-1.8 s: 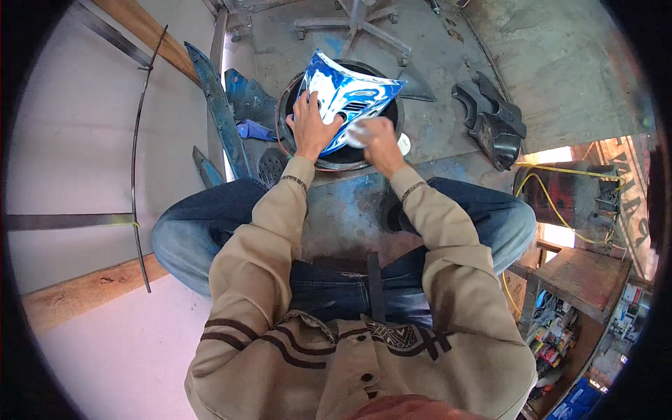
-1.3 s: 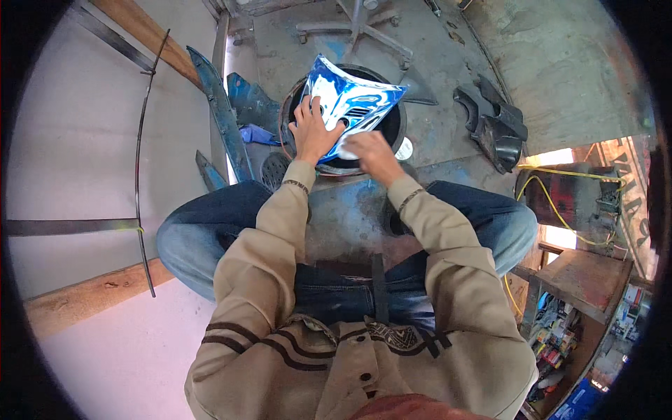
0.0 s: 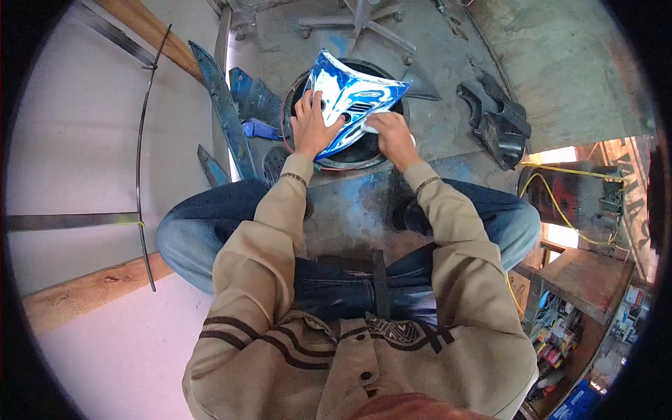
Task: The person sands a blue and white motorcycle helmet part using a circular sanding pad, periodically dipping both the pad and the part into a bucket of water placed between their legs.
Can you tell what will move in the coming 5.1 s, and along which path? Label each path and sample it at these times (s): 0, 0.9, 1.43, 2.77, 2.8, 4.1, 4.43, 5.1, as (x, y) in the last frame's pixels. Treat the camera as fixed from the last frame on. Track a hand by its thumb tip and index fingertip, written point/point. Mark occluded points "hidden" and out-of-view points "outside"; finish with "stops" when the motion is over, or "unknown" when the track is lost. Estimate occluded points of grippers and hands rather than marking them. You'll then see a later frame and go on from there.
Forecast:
round red and white sanding pad: (370, 125) (349, 145) (342, 146) (381, 117) (382, 117) (364, 131) (377, 119) (347, 145)
right hand: (377, 132)/(367, 123) (358, 150)/(348, 143) (358, 151)/(344, 144) (381, 134)/(366, 126) (391, 127)/(376, 118) (372, 143)/(359, 132) (381, 133)/(366, 124) (360, 153)/(346, 144)

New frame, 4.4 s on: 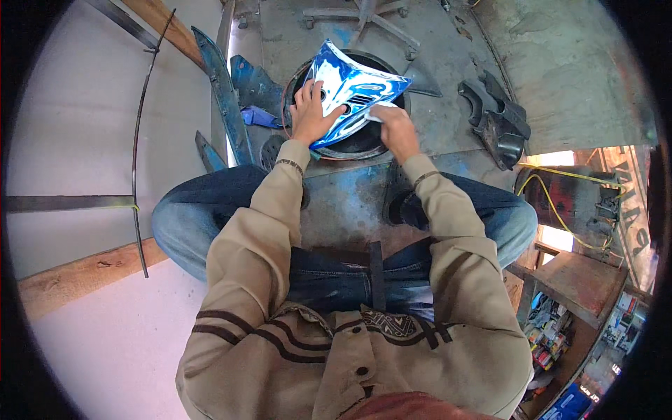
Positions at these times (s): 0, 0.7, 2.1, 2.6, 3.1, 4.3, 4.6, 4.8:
round red and white sanding pad: (377, 111) (346, 136) (370, 117) (334, 144) (337, 139) (348, 129) (383, 110) (340, 138)
right hand: (380, 125)/(365, 116) (359, 144)/(344, 135) (380, 127)/(365, 117) (354, 148)/(333, 142) (354, 146)/(337, 139) (361, 139)/(347, 130) (389, 119)/(378, 110) (355, 144)/(339, 138)

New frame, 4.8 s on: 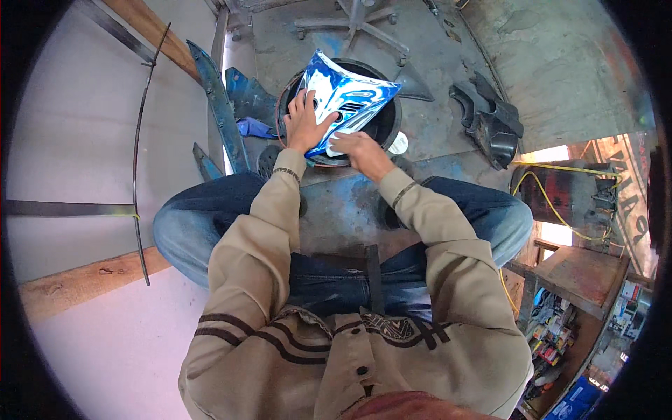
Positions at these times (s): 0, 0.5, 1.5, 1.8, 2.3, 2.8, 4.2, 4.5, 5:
round red and white sanding pad: (334, 146) (356, 129) (360, 127) (367, 116) (374, 117) (341, 139) (346, 133) (330, 148) (346, 133)
right hand: (349, 151)/(333, 146) (363, 136)/(348, 128) (366, 137)/(353, 126) (374, 128)/(362, 120) (379, 125)/(367, 118) (355, 147)/(340, 140) (357, 139)/(342, 134) (348, 153)/(331, 147) (359, 143)/(342, 136)

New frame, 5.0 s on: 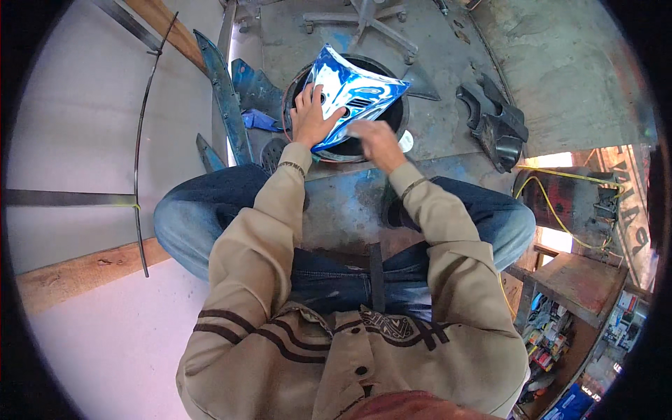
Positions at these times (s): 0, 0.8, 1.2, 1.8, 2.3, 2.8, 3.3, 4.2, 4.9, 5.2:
round red and white sanding pad: (353, 129) (358, 128) (337, 141) (387, 109) (376, 117) (343, 137) (332, 146) (340, 143) (355, 131) (379, 111)
right hand: (365, 139)/(349, 131) (368, 138)/(354, 129) (355, 149)/(340, 140) (388, 121)/(375, 112) (386, 124)/(374, 115) (356, 144)/(342, 139) (348, 151)/(333, 147) (354, 150)/(338, 143) (363, 138)/(351, 133) (388, 121)/(374, 112)

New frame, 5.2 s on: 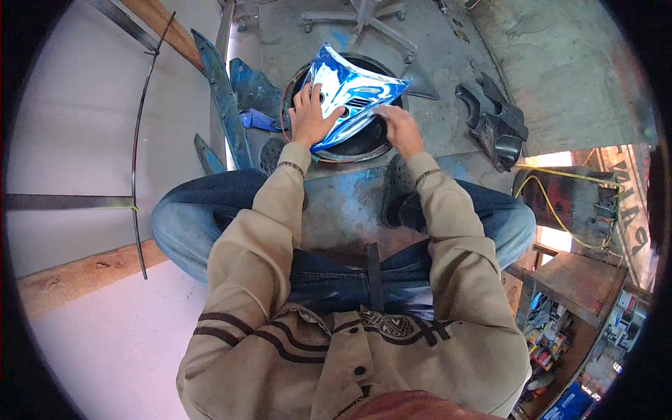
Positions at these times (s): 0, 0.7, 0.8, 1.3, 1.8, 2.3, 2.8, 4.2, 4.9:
round red and white sanding pad: (378, 110) (345, 134) (375, 111) (376, 112) (362, 121) (339, 141) (359, 127) (365, 121) (368, 115)
right hand: (387, 120)/(373, 111) (359, 141)/(343, 135) (381, 120)/(369, 112) (379, 121)/(369, 113) (371, 128)/(358, 120) (356, 149)/(339, 142) (370, 135)/(356, 128) (373, 132)/(359, 122) (376, 122)/(366, 117)

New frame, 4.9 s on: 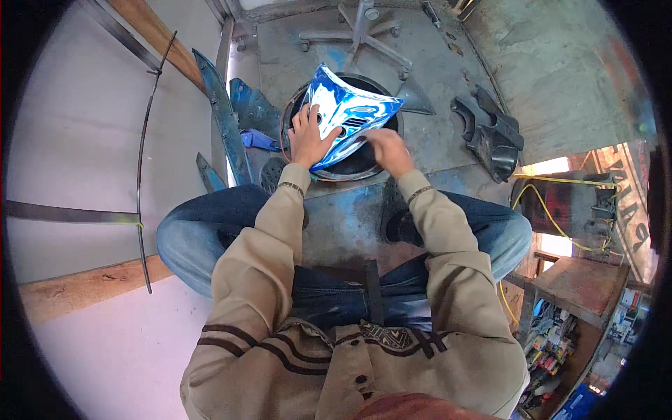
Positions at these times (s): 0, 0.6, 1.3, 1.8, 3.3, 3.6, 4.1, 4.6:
blue and white plastic motorcycle part: (344, 113) (349, 113) (346, 115) (348, 114) (349, 116) (336, 120) (361, 112) (350, 118)
round red and white sanding pad: (365, 134) (339, 158) (372, 132) (367, 138) (372, 112) (333, 109) (292, 107) hidden
left hand: (340, 132)/(317, 107) (344, 131)/(320, 106) (341, 131)/(317, 106) (344, 131)/(320, 105) (356, 122)/(353, 110) (321, 113)/(323, 106) (277, 101)/(282, 95) (324, 140)/(321, 132)
right hand: (373, 141)/(363, 136) (351, 164)/(340, 159) (378, 138)/(366, 132) (375, 144)/(364, 138) (374, 107)/(371, 100) (360, 98)/(366, 90) (383, 100)/(392, 95) (358, 136)/(365, 124)

